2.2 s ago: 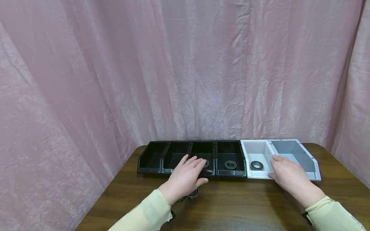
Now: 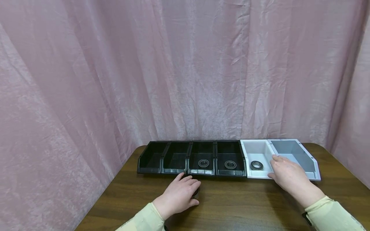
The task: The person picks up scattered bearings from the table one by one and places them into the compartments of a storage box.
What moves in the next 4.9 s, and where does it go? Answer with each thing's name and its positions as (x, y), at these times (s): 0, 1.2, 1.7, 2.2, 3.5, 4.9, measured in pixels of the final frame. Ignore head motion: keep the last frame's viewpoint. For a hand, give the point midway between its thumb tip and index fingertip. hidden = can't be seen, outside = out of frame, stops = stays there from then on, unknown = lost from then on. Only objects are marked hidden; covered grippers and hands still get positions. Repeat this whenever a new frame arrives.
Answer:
metal ball bearing: (194, 191) (194, 191) (193, 191) (193, 191) (194, 191) (193, 179)
left hand: (198, 193) (194, 193) (193, 193) (193, 193) (192, 194) (191, 179)

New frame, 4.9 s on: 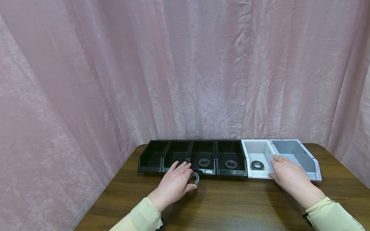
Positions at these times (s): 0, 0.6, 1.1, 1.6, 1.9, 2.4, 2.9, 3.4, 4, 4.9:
metal ball bearing: (193, 178) (188, 171) (184, 166) (181, 163) (180, 162) (179, 161) (179, 162) (180, 161) (181, 159) (181, 158)
left hand: (192, 178) (187, 172) (183, 167) (180, 164) (179, 163) (178, 163) (178, 163) (178, 162) (179, 160) (179, 159)

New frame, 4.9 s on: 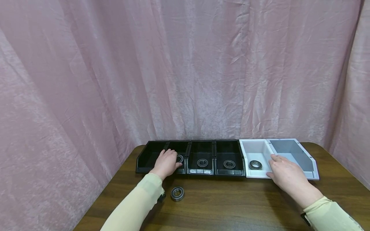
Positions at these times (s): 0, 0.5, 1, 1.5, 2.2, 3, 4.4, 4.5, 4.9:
left hand: (178, 159) (178, 159) (178, 161) (178, 161) (178, 163) (178, 167) (178, 167) (178, 167) (179, 159)

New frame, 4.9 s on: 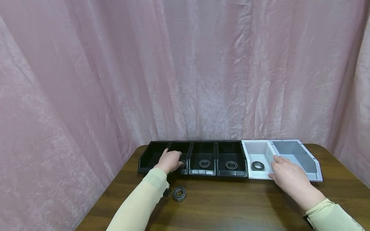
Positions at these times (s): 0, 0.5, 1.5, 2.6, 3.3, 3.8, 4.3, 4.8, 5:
left hand: (181, 159) (183, 155) (186, 161) (188, 181) (185, 187) (185, 190) (184, 189) (183, 189) (182, 191)

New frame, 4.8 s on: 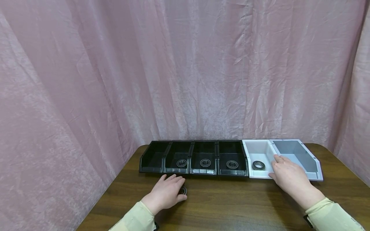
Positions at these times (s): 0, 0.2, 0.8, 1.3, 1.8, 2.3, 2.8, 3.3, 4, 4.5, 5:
metal ball bearing: (182, 191) (182, 191) (181, 191) (181, 191) (181, 192) (182, 193) (182, 190) (181, 185) (177, 175) (174, 169) (171, 162)
left hand: (184, 188) (183, 190) (181, 193) (181, 194) (181, 194) (181, 195) (182, 191) (181, 187) (176, 176) (174, 169) (170, 164)

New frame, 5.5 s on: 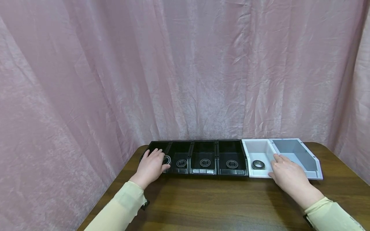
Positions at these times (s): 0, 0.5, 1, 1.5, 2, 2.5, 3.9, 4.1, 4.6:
metal ball bearing: (166, 160) (161, 156) (159, 155) (159, 153) (158, 153) (158, 156) (158, 162) stops
left hand: (165, 161) (160, 157) (159, 156) (158, 154) (157, 153) (158, 157) (157, 165) stops

